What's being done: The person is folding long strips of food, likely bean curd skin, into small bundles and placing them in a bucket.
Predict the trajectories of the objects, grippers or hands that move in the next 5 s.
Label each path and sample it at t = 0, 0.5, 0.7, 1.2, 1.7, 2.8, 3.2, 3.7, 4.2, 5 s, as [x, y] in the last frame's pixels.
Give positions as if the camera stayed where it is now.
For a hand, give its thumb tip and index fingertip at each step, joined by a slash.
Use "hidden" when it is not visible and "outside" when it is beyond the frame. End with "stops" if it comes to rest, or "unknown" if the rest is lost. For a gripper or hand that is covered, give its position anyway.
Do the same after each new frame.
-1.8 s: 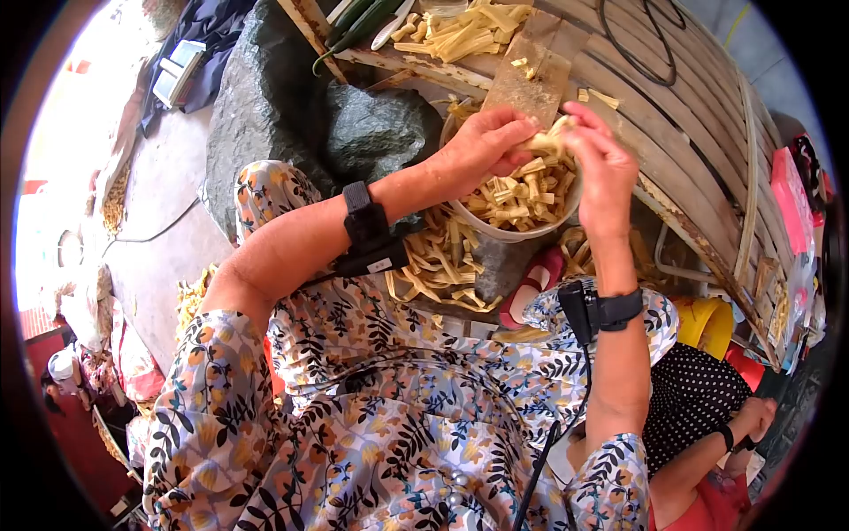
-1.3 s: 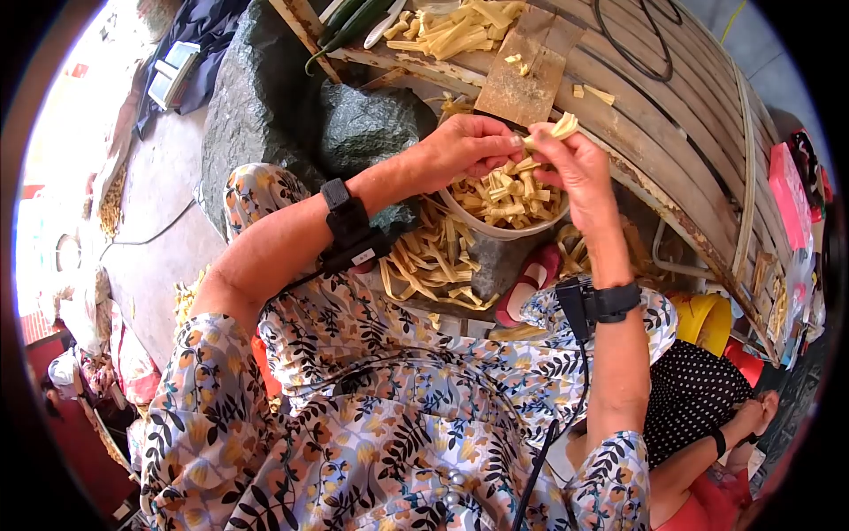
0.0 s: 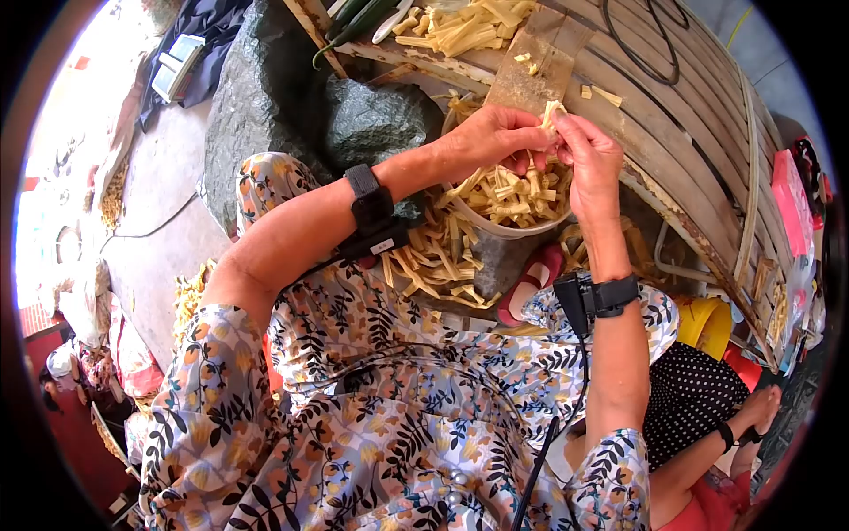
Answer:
long yellow bean curd skin strip: [547, 125] [539, 130] [534, 134] [525, 127] [530, 46] [510, 70] [548, 151] [531, 122] [529, 148] [540, 142]
left hand: [551, 136]/[552, 156] [528, 138]/[531, 153] [527, 141]/[527, 156] [500, 124]/[495, 149] [513, 40]/[507, 56] [497, 73]/[507, 78] [528, 171]/[548, 163] [513, 113]/[515, 132] [526, 137]/[542, 159] [531, 131]/[529, 151]
right hand: [561, 118]/[553, 119] [558, 120]/[551, 122] [546, 131]/[544, 125] [570, 125]/[563, 114] [603, 65]/[598, 62] [554, 138]/[548, 142] [543, 139]/[541, 154] [555, 158]/[516, 149] [520, 143]/[523, 125] [568, 137]/[565, 128]

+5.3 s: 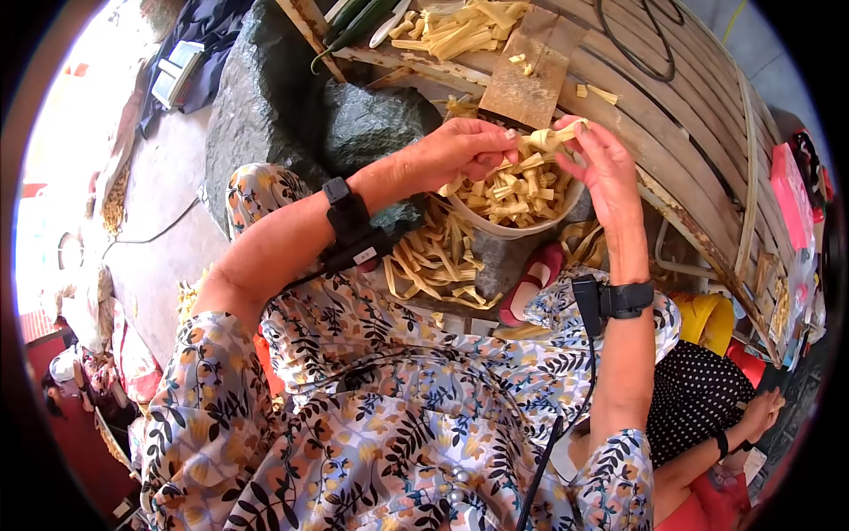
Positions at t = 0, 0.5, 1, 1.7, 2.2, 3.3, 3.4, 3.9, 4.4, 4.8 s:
long yellow bean curd skin strip: [536, 139] [527, 139] [532, 46] [514, 50] [531, 125] [546, 197] [572, 161] [528, 153] [531, 138] [537, 139]
left hand: [517, 135]/[515, 161] [510, 133]/[506, 155] [520, 49]/[516, 56] [510, 53]/[511, 64] [522, 132]/[532, 131] [545, 157]/[538, 162] [562, 130]/[561, 145] [527, 151]/[540, 167] [533, 147]/[515, 144] [519, 134]/[523, 161]
right hand: [579, 129]/[566, 123] [549, 134]/[544, 131] [580, 57]/[575, 64] [564, 77]/[561, 84] [562, 119]/[556, 111] [516, 214]/[497, 215] [566, 222]/[511, 192] [517, 153]/[523, 122] [526, 148]/[529, 140] [580, 125]/[573, 120]

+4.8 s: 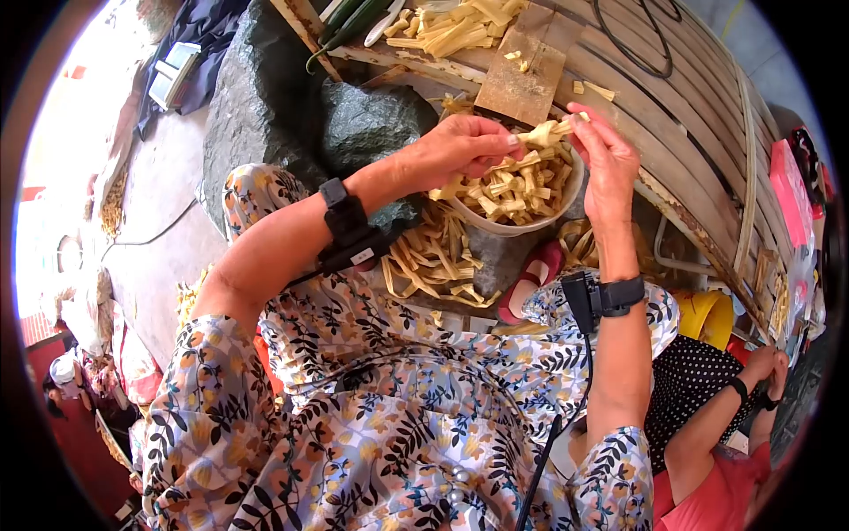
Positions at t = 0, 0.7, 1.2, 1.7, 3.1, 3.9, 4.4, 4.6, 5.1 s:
long yellow bean curd skin strip: [533, 137] [519, 138] [523, 85] [523, 31] [523, 119] [537, 119] [531, 137] stops
left hand: [515, 132]/[520, 159] [501, 136]/[498, 158] [505, 80]/[502, 96] [514, 27]/[508, 33] [509, 125]/[516, 116] [511, 122]/[518, 143] [521, 133]/[530, 143] [518, 119]/[520, 127] [521, 128]/[514, 134]
right hand: [576, 122]/[570, 117] [546, 131]/[544, 132] [571, 84]/[571, 88] [573, 40]/[571, 45] [567, 112]/[559, 118] [533, 141]/[503, 126] [521, 142]/[530, 118] [516, 140]/[518, 135] [537, 140]/[535, 138]

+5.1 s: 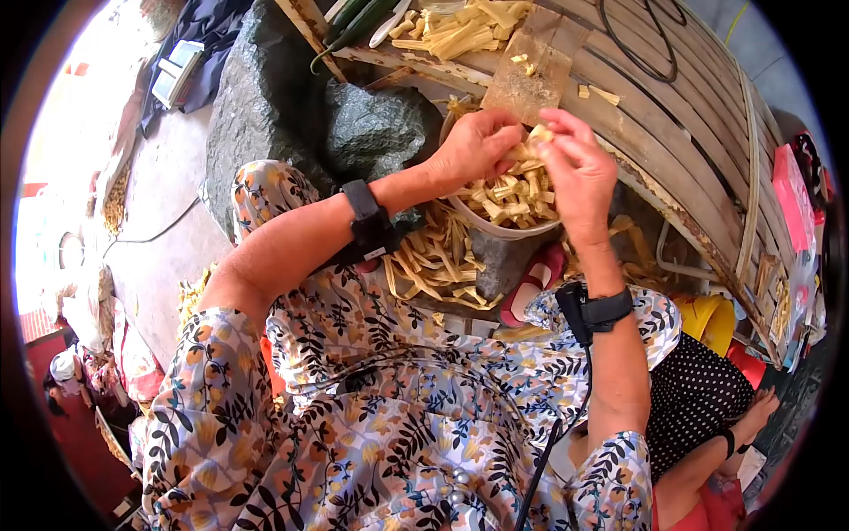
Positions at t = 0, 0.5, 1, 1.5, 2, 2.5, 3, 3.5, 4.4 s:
long yellow bean curd skin strip: [531, 143] [533, 144] [528, 149] [527, 152] [540, 139] [531, 143] [535, 121] [530, 36] [499, 43]
left hand: [527, 133]/[520, 138] [518, 143]/[523, 169] [522, 147]/[522, 171] [539, 141]/[548, 164] [543, 147]/[550, 166] [524, 150]/[530, 165] [522, 124]/[523, 144] [511, 35]/[510, 44] [497, 40]/[509, 54]
right hand: [543, 146]/[541, 143] [555, 137]/[545, 133] [565, 130]/[551, 134] [562, 126]/[549, 130] [574, 116]/[556, 118] [550, 135]/[545, 129] [578, 109]/[567, 111] [600, 54]/[594, 62] [587, 82]/[576, 93]

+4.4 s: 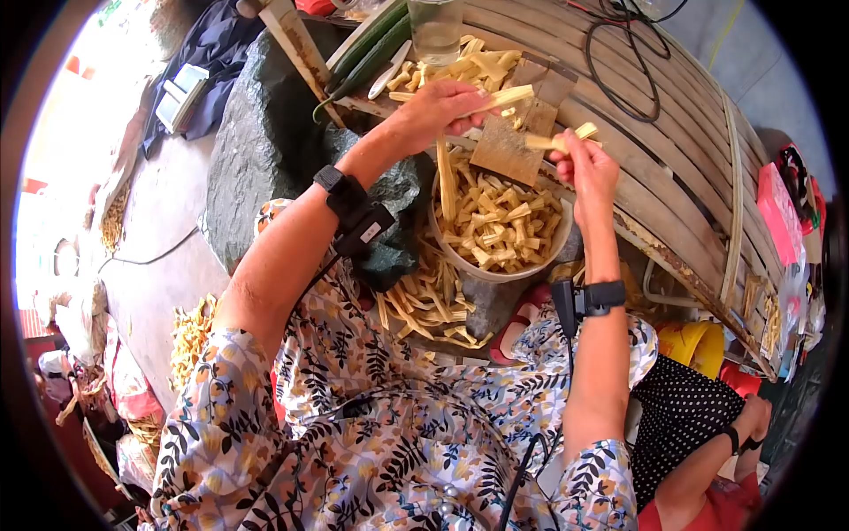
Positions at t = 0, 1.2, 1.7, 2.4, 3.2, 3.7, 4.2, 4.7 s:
long yellow bean curd skin strip: [488, 102] [535, 176] [513, 203] [516, 179] [535, 176] [520, 192] [518, 208] [503, 137]
left hand: [486, 100]/[496, 112] [508, 171]/[514, 195] [517, 194]/[529, 209] [530, 180]/[519, 173] [516, 181]/[518, 193] [505, 187]/[514, 204] [506, 210]/[511, 221] [499, 148]/[510, 145]
right hand: [567, 135]/[557, 145] [550, 185]/[506, 190] [507, 203]/[508, 190] [524, 182]/[521, 176] [532, 176]/[530, 171] [544, 177]/[539, 179] [562, 168]/[555, 176] [512, 196]/[507, 171]

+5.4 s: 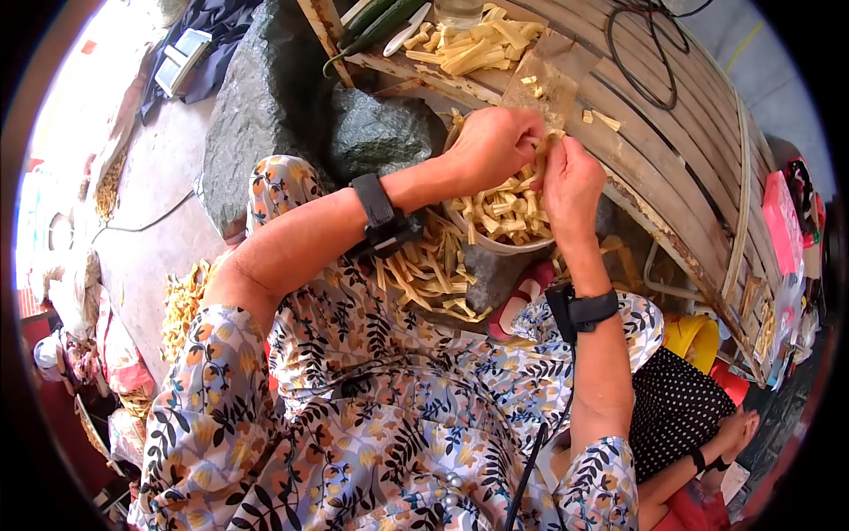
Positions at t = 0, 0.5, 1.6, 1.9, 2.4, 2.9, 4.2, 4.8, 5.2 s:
long yellow bean curd skin strip: [545, 143] [542, 155] [543, 151] [541, 152] [539, 167] [546, 163] [509, 136] [503, 127] [500, 142]
left hand: [527, 144]/[529, 137] [532, 135]/[553, 128] [532, 160]/[539, 139] [533, 164]/[544, 139] [524, 175]/[532, 160] [540, 161]/[521, 183] [536, 152]/[532, 158] [528, 143]/[518, 150] [524, 160]/[519, 164]
right hand: [552, 142]/[548, 148] [557, 143]/[538, 150] [554, 151]/[543, 139] [557, 151]/[541, 141] [549, 147]/[526, 163] [550, 150]/[538, 161] [526, 168]/[516, 170] [518, 168]/[505, 172] [513, 178]/[499, 189]

